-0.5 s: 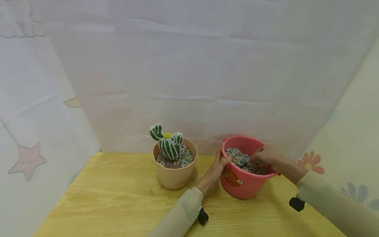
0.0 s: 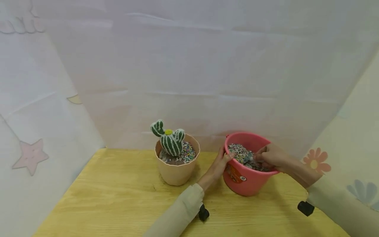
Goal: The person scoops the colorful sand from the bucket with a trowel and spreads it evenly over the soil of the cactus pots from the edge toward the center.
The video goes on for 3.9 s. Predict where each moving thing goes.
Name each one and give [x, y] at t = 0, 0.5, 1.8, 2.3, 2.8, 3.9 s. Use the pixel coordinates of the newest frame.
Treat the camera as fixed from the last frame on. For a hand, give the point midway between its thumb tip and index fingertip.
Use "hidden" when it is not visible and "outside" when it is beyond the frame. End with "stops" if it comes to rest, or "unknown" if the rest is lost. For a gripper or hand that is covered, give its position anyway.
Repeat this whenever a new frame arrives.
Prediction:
light blue trowel: [253, 159] [252, 160] [256, 155] [259, 155] [259, 154] [229, 151]
left hand: [226, 147] [225, 147] [223, 148] [216, 152] [210, 157] [171, 157]
right hand: [248, 158] [250, 160] [258, 155] [263, 157] [265, 157] [234, 152]

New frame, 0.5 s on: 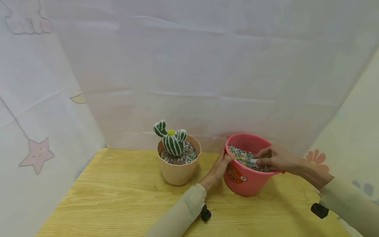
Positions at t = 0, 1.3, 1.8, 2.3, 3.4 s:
light blue trowel: [252, 161] [256, 155] [259, 155] [259, 154] [230, 152]
left hand: [226, 147] [224, 148] [217, 153] [211, 157] [174, 157]
right hand: [250, 160] [258, 156] [263, 157] [265, 157] [235, 152]

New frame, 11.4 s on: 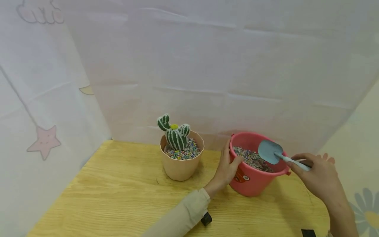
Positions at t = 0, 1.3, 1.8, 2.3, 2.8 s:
light blue trowel: [281, 157] [279, 155] [274, 155] [276, 156] [267, 157]
right hand: [283, 162] [277, 155] [274, 155] [275, 159] [271, 157]

